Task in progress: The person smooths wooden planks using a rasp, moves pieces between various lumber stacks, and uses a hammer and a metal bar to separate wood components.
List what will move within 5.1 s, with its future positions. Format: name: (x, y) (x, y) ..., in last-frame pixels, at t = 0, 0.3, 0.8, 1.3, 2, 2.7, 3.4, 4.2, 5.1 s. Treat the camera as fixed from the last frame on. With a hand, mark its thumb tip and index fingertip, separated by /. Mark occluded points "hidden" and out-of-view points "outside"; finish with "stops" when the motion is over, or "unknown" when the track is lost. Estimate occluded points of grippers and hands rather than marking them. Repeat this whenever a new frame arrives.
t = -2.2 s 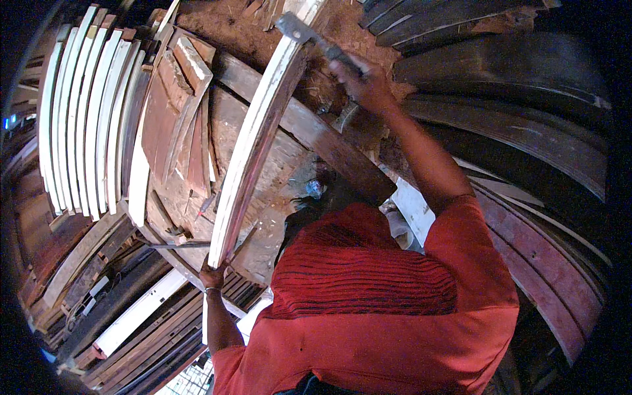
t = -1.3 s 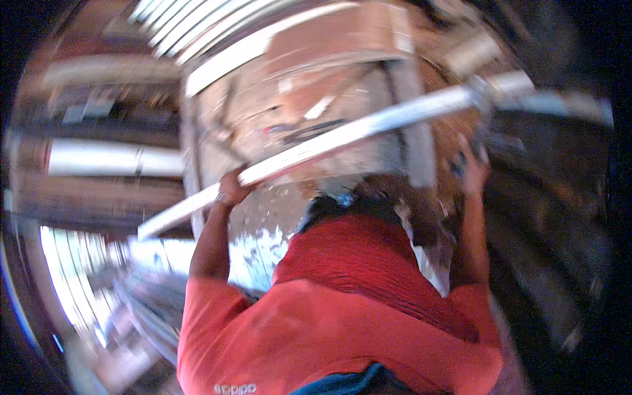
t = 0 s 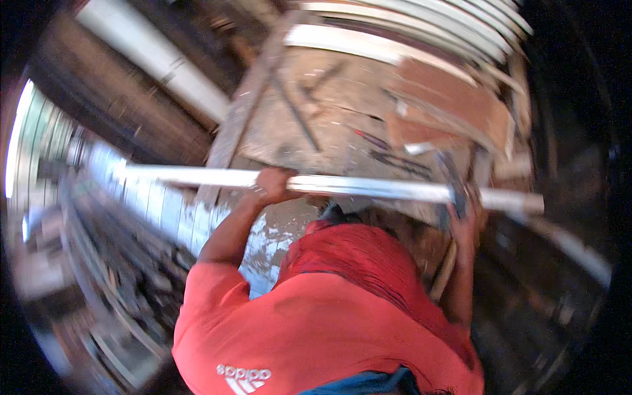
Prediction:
long white-painted plank with reddish back: (331, 186) (379, 189) (400, 189) (391, 186) (390, 182) (391, 176) stops
flat scraping blade with dark handle: (453, 183) (468, 205) (479, 210) (502, 205) (499, 203) (498, 203) (507, 200) (511, 198) (478, 203)
left hand: (303, 195)/(297, 178) (298, 201)/(293, 177) (364, 170)/(355, 159) (361, 164)/(346, 161) (357, 163)/(340, 164) stops
right hand: (449, 203)/(462, 191) (453, 223)/(458, 220) (475, 227)/(479, 224) (500, 219)/(490, 219) (491, 218)/(483, 217) (495, 219)/(487, 222) (504, 217)/(501, 217) (507, 212)/(499, 217) (480, 227)/(487, 217)

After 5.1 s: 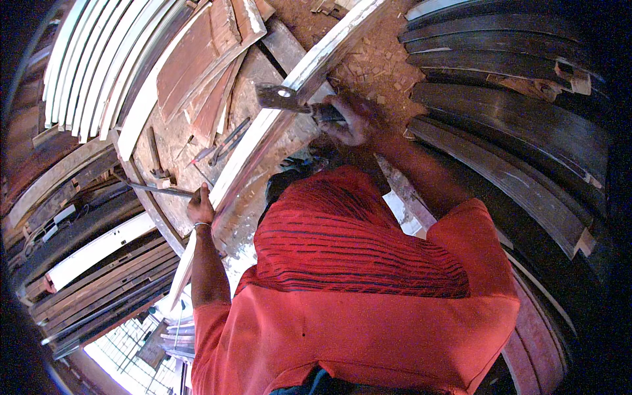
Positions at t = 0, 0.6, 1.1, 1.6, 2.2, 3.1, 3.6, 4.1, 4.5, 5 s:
flat scraping blade with dark handle: (296, 104) (308, 77) (360, 37) (333, 57) (333, 55) (324, 68) (339, 73) (394, 47) (351, 47) (333, 55)
right hand: (328, 117)/(329, 98) (330, 104)/(334, 86) (375, 47)/(361, 67) (363, 57)/(358, 74) (362, 64)/(355, 73) (345, 72)/(351, 85) (345, 104)/(350, 87) (392, 60)/(391, 75) (364, 59)/(368, 80) (345, 65)/(357, 84)

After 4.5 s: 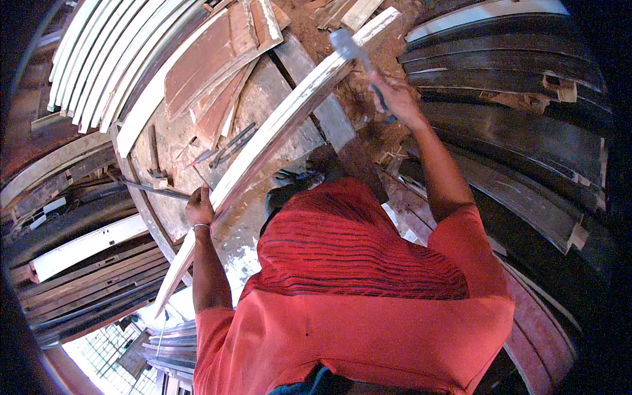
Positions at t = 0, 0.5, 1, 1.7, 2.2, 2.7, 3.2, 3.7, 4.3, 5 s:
long white-painted plank with reddish back: (255, 150) (254, 150) (253, 148) (254, 150) (256, 155) (255, 149) (253, 157) (217, 204) (193, 242) (191, 248)
flat scraping blade with dark handle: (360, 61) (342, 68) (342, 66) (363, 58) (350, 90) (365, 79) (389, 59) (257, 120) (187, 162) (187, 174)
left hand: (205, 184)/(203, 188) (207, 184)/(204, 188) (205, 185)/(203, 189) (205, 184)/(204, 188) (205, 186)/(203, 190) (206, 183)/(205, 187) (207, 181)/(203, 182) (188, 225)/(190, 220) (200, 270)/(204, 266) (192, 263)/(178, 257)
right hand: (372, 72)/(373, 93) (354, 77)/(363, 97) (355, 77)/(361, 94) (372, 61)/(366, 87) (362, 114)/(363, 90) (370, 103)/(375, 83) (380, 79)/(389, 68) (262, 149)/(261, 126) (177, 176)/(172, 160) (205, 209)/(229, 209)

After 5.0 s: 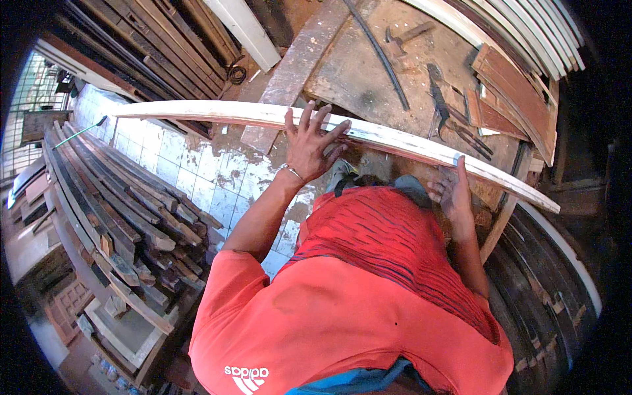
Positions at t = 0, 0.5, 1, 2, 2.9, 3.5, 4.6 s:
long white-painted plank with reddish back: (341, 128) (335, 124) (328, 128) (334, 165) (376, 219) (380, 170) (202, 199)
left hand: (344, 148)/(350, 124) (347, 156)/(353, 133) (309, 142)/(303, 120) (320, 157)/(317, 136) (296, 214)/(291, 178) (278, 260)/(286, 205) (49, 240)/(46, 208)
right hand: (463, 158)/(438, 168) (454, 153)/(428, 164) (442, 149)/(428, 147) (432, 194)/(420, 184) (431, 253)/(428, 217) (381, 364)/(413, 316) (196, 297)/(227, 259)

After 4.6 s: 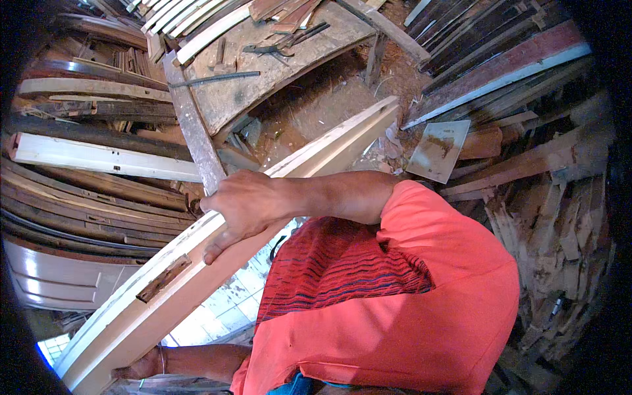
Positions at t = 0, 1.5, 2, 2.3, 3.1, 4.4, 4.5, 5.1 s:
long white-painted plank with reddish back: (212, 242) (266, 126) (235, 159) (235, 159) (223, 181) (238, 171) (240, 174) (243, 175)
long dark metal bar: (215, 78) (215, 78) (209, 79) (209, 87) (179, 134) (213, 77) (211, 80) (205, 93)
left hand: (111, 367)/(101, 345) (252, 147)/(262, 142) (276, 147)/(281, 154) (254, 246)/(258, 241) (162, 255)/(167, 256) (171, 263)/(171, 262) (173, 270)/(173, 268) (170, 284)/(167, 284)
right hand: (219, 261)/(224, 214) (295, 69)/(301, 60) (251, 83)/(246, 70) (249, 86)/(250, 85) (239, 131)/(240, 133) (255, 94)/(262, 86) (251, 97)/(260, 89) (240, 97)/(247, 85)

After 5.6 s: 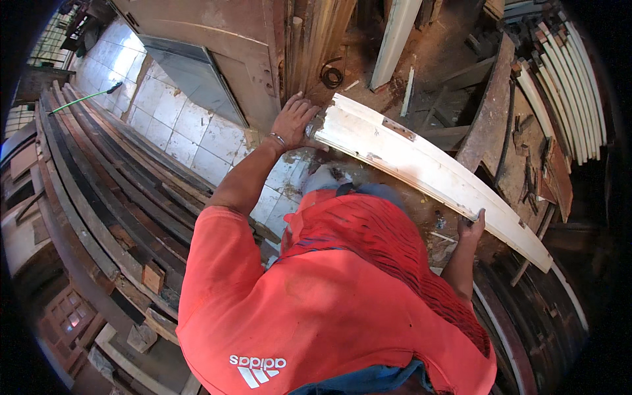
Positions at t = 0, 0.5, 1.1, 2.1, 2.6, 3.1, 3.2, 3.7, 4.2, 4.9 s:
long white-painted plank with reddish back: (439, 178) (444, 175) (439, 177) (457, 188) (468, 184) (458, 184) stops
long dark metal bar: (508, 133) (508, 133) (508, 133) (508, 133) (508, 133) (502, 124) (502, 122) (506, 111) (506, 134) (455, 135)
left hand: (321, 146)/(319, 105) (329, 140)/(301, 129) (329, 138)/(308, 133) (302, 146)/(279, 145) (302, 143)/(294, 137) (283, 139)/(254, 124) (284, 141)/(254, 137) (412, 162)/(409, 150) (491, 179)/(513, 163) (423, 173)/(408, 174)
right hand: (485, 210)/(477, 205) (502, 196)/(493, 196) (460, 172)/(480, 169) (407, 171)/(418, 148) (416, 165)/(431, 147) (485, 157)/(490, 158) (487, 157)/(491, 159) (493, 146)/(494, 146) (502, 159)/(501, 150) (523, 132)/(524, 125)

